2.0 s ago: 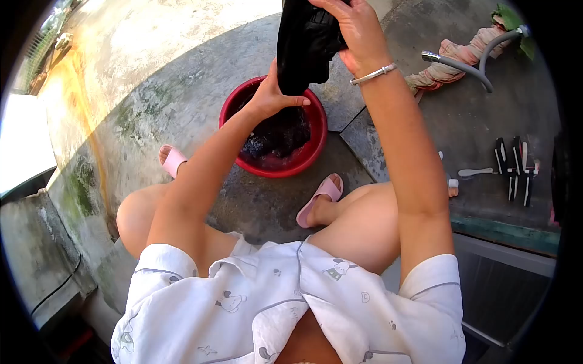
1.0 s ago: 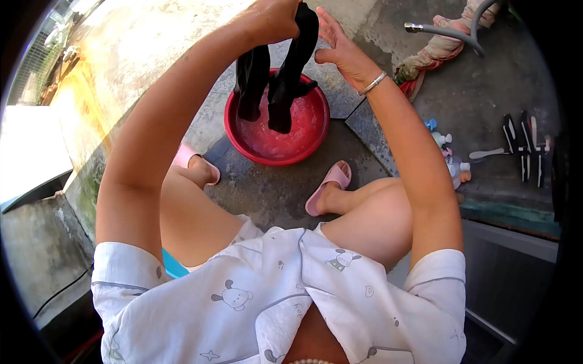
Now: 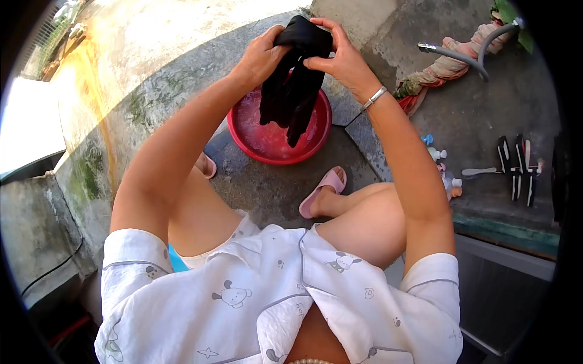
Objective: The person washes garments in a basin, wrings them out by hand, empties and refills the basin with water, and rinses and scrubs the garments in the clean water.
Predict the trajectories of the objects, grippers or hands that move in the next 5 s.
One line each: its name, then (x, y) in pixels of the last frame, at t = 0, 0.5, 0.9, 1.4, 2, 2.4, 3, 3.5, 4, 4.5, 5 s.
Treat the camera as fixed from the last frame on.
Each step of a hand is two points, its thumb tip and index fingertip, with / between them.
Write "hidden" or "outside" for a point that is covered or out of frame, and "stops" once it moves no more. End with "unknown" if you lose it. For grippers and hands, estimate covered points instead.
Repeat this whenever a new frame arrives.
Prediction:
black garment: (295, 73) (296, 79) (308, 47) (303, 55) (298, 61) (300, 72) (301, 72) (293, 62) (308, 70) (304, 78) (262, 25)
left hand: (292, 52)/(292, 41) (294, 106)/(284, 58) (292, 52)/(292, 45) (292, 34)/(310, 35) (282, 45)/(290, 43) (277, 43)/(283, 58) (293, 42)/(303, 47) (284, 34)/(276, 38) (311, 53)/(304, 52) (308, 55)/(305, 55) (234, 3)/outside
right hand: (301, 68)/(310, 26) (308, 41)/(307, 26) (351, 15)/outside (333, 57)/(308, 58) (325, 49)/(314, 46) (318, 47)/(320, 47) (313, 41)/(301, 47) (320, 47)/(315, 55) (321, 48)/(310, 50) (320, 51)/(310, 54) (334, 52)/(324, 58)

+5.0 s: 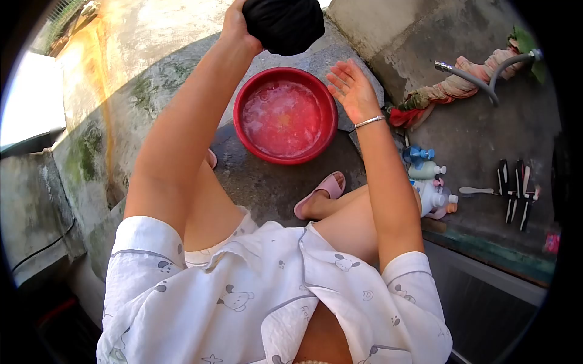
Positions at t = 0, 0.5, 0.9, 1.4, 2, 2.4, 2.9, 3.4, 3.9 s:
black garment: (284, 23) (107, 62) (108, 164) (136, 222) (150, 228) (151, 221) (151, 221) (151, 221) hidden
brown and black striped garment: hidden hidden (178, 220) (178, 220) (178, 220) (178, 220) (154, 191) (277, 57) (287, 104)
left hand: outside (83, 70)/(99, 48) (90, 171)/(98, 153) (118, 220)/(126, 210) (133, 230)/(140, 229) (171, 216)/(179, 224) (146, 191)/(149, 183) (257, 34)/(260, 44) (241, 71)/(243, 75)
right hand: (351, 59)/(340, 63) (329, 84)/(327, 85) (320, 117)/(320, 117) (321, 125)/(322, 124) (319, 133)/(324, 129) (319, 137)/(323, 134) (290, 117)/(290, 117) (304, 40)/(298, 32) (337, 111)/(329, 106)

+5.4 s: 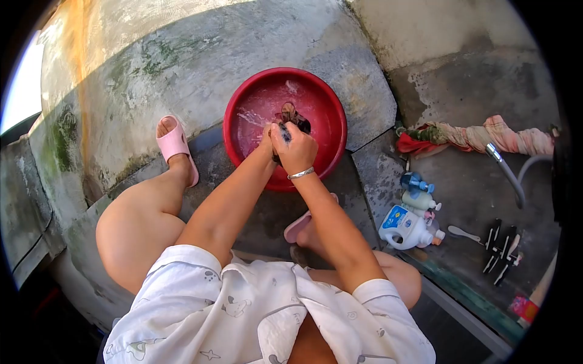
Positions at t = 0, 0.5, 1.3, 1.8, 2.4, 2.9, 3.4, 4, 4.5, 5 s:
brown and black striped garment: (290, 126) (307, 129) (304, 126) (292, 123) (283, 127) (273, 137) (282, 138) (293, 124) (275, 142) (273, 141)
left hand: (289, 117)/(294, 118) (287, 117)/(284, 110) (253, 72)/(252, 62) (276, 138)/(283, 113) (271, 135)/(271, 124) (274, 107)/(270, 113) (282, 108)/(289, 115) (270, 143)/(264, 134) (264, 130)/(260, 109) (259, 121)/(264, 123)
right hand: (272, 125)/(284, 133) (339, 125)/(337, 128) (362, 131)/(368, 123) (300, 144)/(305, 122) (292, 137)/(294, 134) (271, 128)/(275, 124) (285, 97)/(293, 106) (304, 157)/(309, 148) (285, 137)/(285, 118) (252, 131)/(257, 119)

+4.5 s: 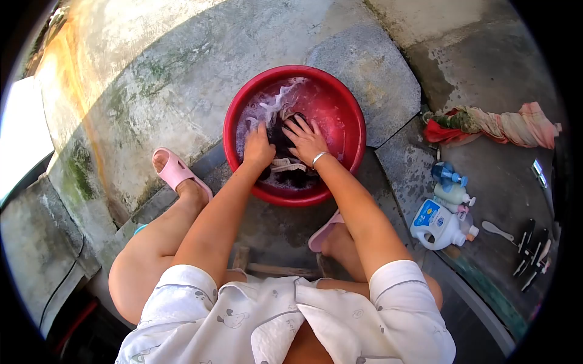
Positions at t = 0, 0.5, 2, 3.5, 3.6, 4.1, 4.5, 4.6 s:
brown and black striped garment: (287, 150) (283, 152) (293, 137) (297, 130) (295, 122) (291, 137) (299, 151) (303, 149)
left hand: (271, 140)/(263, 117) (267, 128)/(274, 129) (282, 130)/(280, 110) (287, 164)/(290, 122) (284, 172)/(289, 128) (277, 130)/(277, 122) (283, 151)/(287, 125) (275, 148)/(281, 124)
right hand: (297, 143)/(294, 122) (249, 155)/(253, 140) (305, 118)/(309, 106) (305, 150)/(304, 120) (297, 164)/(295, 131) (294, 154)/(302, 126) (312, 148)/(316, 130) (318, 150)/(319, 133)

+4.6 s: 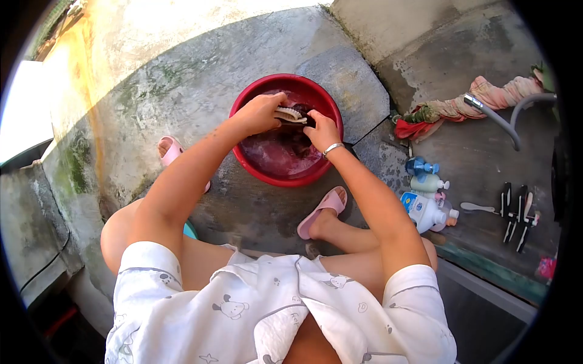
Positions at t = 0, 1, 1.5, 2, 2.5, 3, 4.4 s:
brown and black striped garment: (293, 124) (299, 109) (286, 116) (281, 139) (281, 127) (308, 109) (285, 126)
left hand: (274, 119)/(279, 103) (253, 103)/(254, 102) (269, 90)/(267, 88) (276, 126)/(277, 116) (273, 102)/(267, 96) (276, 56)/(267, 49) (275, 136)/(277, 114)
right hand: (304, 126)/(305, 115) (365, 84)/(356, 81) (314, 100)/(314, 95) (286, 123)/(284, 114) (305, 122)/(306, 115) (382, 84)/(376, 78) (304, 133)/(303, 131)

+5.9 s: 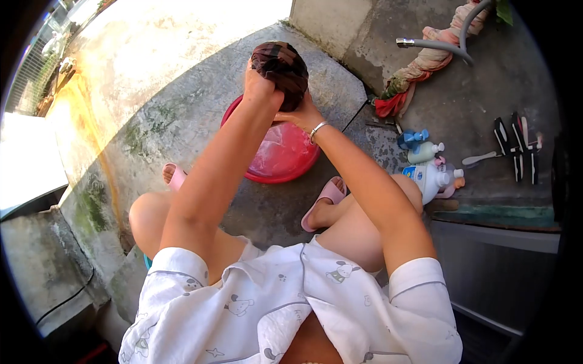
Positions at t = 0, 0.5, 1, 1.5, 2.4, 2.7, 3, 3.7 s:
brown and black striped garment: (281, 73) (273, 90) (262, 102) (258, 96) (270, 100) (270, 101) (271, 100) (267, 121)
left hand: (266, 46)/(276, 43) (252, 101)/(253, 93) (242, 85)/(261, 86) (242, 79)/(238, 82) (260, 74)/(262, 79) (249, 68)/(257, 74) (250, 82)/(249, 78) (262, 96)/(271, 99)
right hand: (272, 113)/(294, 74) (296, 87)/(295, 70) (270, 100)/(268, 79) (266, 100)/(270, 67) (278, 73)/(270, 81) (279, 73)/(267, 82) (272, 87)/(274, 81) (258, 115)/(261, 108)

